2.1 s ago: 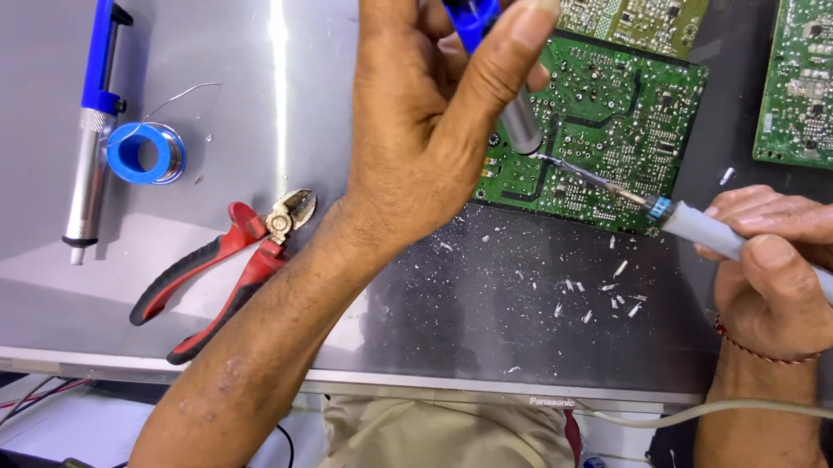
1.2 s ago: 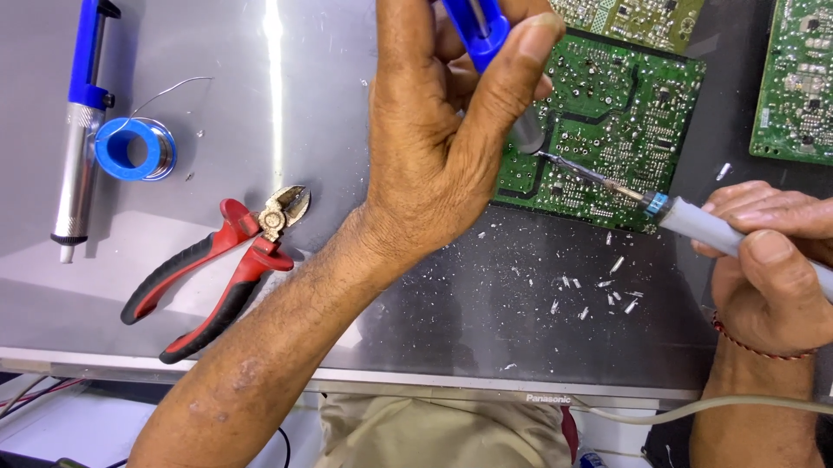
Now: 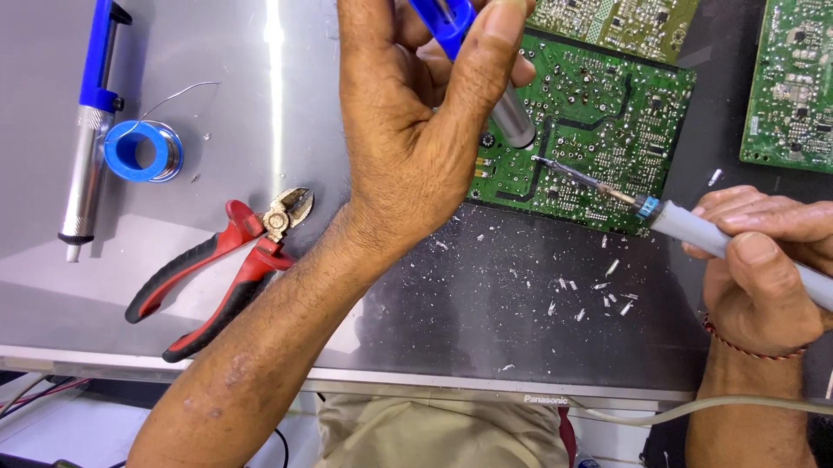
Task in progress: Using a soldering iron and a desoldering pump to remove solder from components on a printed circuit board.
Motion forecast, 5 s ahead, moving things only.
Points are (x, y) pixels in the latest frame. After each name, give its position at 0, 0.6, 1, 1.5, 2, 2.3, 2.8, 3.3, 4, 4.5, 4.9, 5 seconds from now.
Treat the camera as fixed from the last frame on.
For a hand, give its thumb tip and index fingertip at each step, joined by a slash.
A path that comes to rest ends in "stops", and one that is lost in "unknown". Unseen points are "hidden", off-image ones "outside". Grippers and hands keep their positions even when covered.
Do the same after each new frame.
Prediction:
blue and silver desoldering pump: (469, 55) (424, 58) (444, 110) (419, 122) (433, 109) (431, 106) (415, 89) outside (463, 5) (470, 17) stops
gray-handled soldering iron: (685, 225) (737, 207) (757, 193) (739, 197) (721, 207) (726, 196) (724, 172) (708, 178) (697, 181) stops
dark green circuit board with black border: (579, 130) (579, 130) (588, 137) (582, 156) (563, 154) stops
left hand: (506, 18)/outside outside (498, 104)/(464, 57) (480, 135)/(453, 104) (480, 104)/(452, 49) (476, 102)/(447, 53) (485, 68)/(440, 39) outside outside outside outside outside
right hand: (744, 246)/(736, 230) (803, 228)/(795, 214) (820, 209)/(812, 204) (797, 213)/(795, 204) (782, 224)/(775, 211) (799, 209)/(788, 196) (795, 177)/(777, 170) (770, 183)/(774, 181) (759, 187)/(758, 182) stops

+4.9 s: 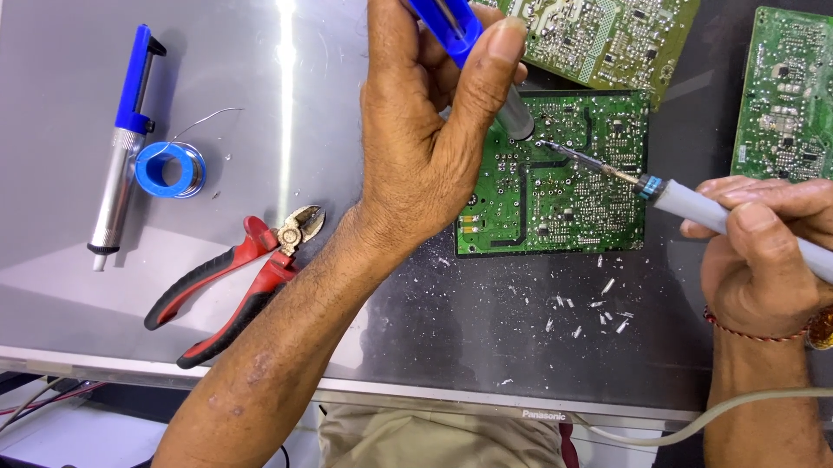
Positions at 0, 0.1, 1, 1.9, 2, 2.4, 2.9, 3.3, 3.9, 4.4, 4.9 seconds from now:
left hand: (506, 42)/(469, 5) (506, 41)/(469, 5) (513, 50)/outside (516, 49)/outside (514, 50)/outside (514, 48)/outside (516, 50)/outside (518, 48)/outside (520, 47)/(485, 12) stops
right hand: (745, 213)/(741, 207) (743, 212)/(742, 206) (740, 209)/(742, 208) (744, 206)/(747, 204) (745, 207)/(748, 205) (743, 206)/(750, 207) (752, 199)/(752, 200) (742, 199)/(749, 200) stops

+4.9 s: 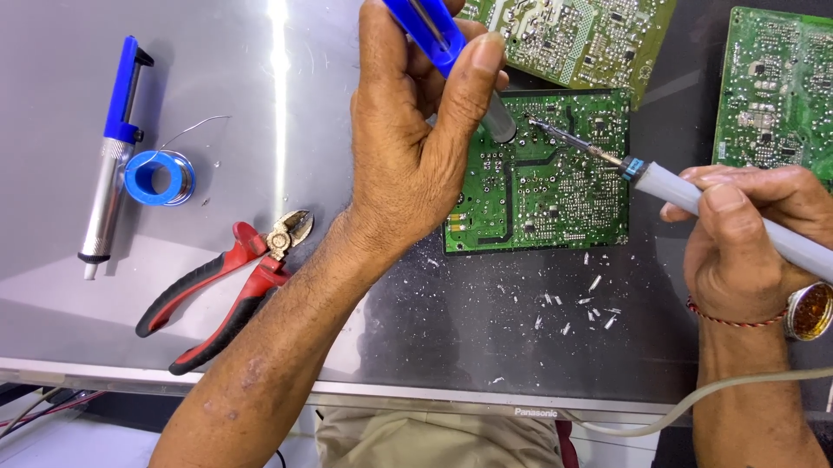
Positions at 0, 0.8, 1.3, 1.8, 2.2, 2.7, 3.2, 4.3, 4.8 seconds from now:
blue and silver desoldering pump: (456, 74) (357, 72) (418, 138) (406, 144) (407, 147) (406, 147) (408, 148) (406, 149) (375, 121)
gray-handled soldering iron: (669, 187) (681, 193) (672, 196) (660, 211) stops
dark green circuit board with black border: (538, 170) (538, 170) (541, 179) (518, 207) (514, 213) stops
left hand: (485, 55)/(456, 13) (426, 18)/(407, 31) (466, 144)/(445, 111) (447, 158)/(436, 117) (449, 161)/(433, 125) (448, 160)/(436, 114) (450, 161)/(432, 121) (450, 161)/(431, 124) (460, 120)/(421, 60)
right hand: (721, 188)/(728, 197) (734, 197)/(737, 199) (725, 197)/(731, 202) (710, 213)/(715, 210) (707, 219)/(712, 213) (713, 221)/(709, 212) (712, 221)/(713, 212) (709, 223)/(701, 213) (710, 220)/(713, 213)

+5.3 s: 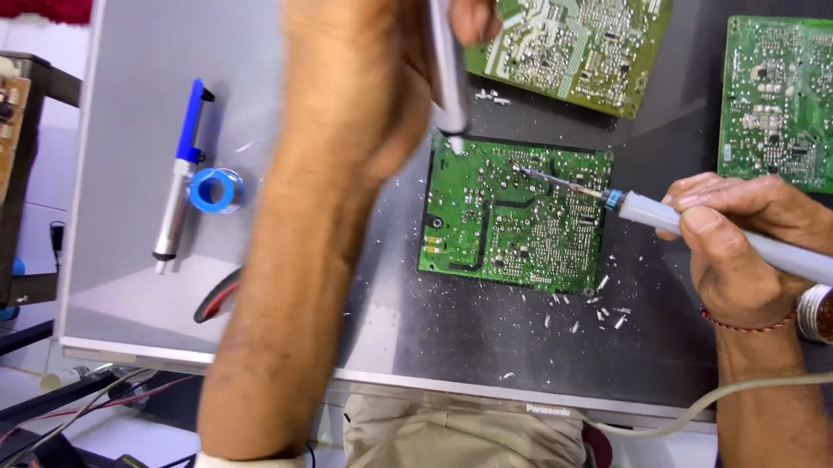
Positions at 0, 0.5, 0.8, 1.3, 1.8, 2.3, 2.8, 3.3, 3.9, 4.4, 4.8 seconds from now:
blue and silver desoldering pump: (440, 20) (434, 3) (437, 24) (439, 49) (446, 83) (467, 94) (469, 96) (525, 109) (506, 112) (470, 105) (478, 103)
gray-handled soldering iron: (653, 213) (657, 214) (655, 222) (654, 219) (658, 215) (661, 215) (660, 216) (661, 215) (660, 215) (665, 215) (704, 206)
left hand: outside outside/(464, 16) outside outside (454, 56)/(448, 20) (481, 73)/(465, 20) (486, 75)/(472, 29) (555, 132)/(534, 35) (542, 118)/(505, 31) (498, 89)/(480, 60) (492, 87)/(477, 46)
right hand: (693, 213)/(688, 206) (697, 210)/(695, 208) (694, 214)/(688, 214) (692, 214)/(696, 207) (702, 214)/(706, 210) (711, 215)/(711, 213) (706, 218)/(709, 212) (710, 219)/(713, 211) (707, 217)/(710, 210) (719, 221)/(721, 212) (757, 222)/(752, 206)

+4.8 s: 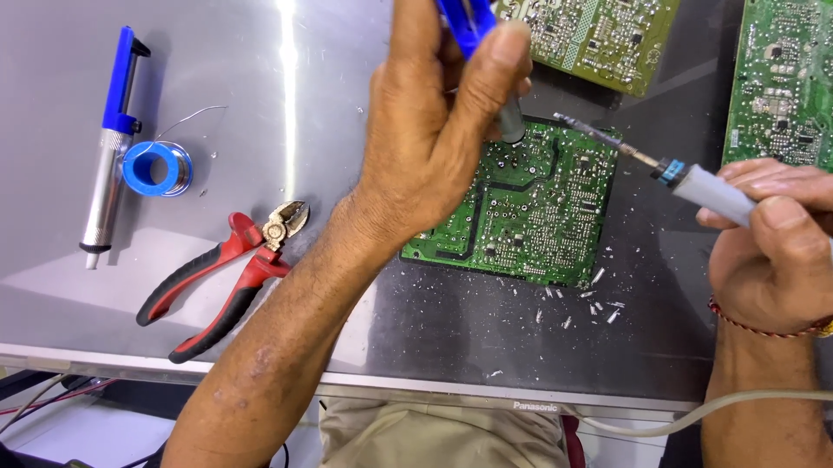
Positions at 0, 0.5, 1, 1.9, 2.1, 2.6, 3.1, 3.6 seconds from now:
blue and silver desoldering pump: (482, 62) (404, 27) (426, 41) (459, 56) (456, 51) stops
gray-handled soldering iron: (711, 192) (681, 204) (667, 201) (662, 209) (668, 199) (662, 210) stops
left hand: (504, 42)/outside outside/(405, 2) (421, 2)/(445, 21) (485, 25)/outside (484, 24)/outside (485, 25)/outside (484, 25)/outside (482, 18)/outside
right hand: (768, 212)/(763, 194) (739, 217)/(735, 202) (723, 213)/(720, 196) (716, 224)/(711, 208) (724, 201)/(716, 189) (716, 222)/(717, 209) stops

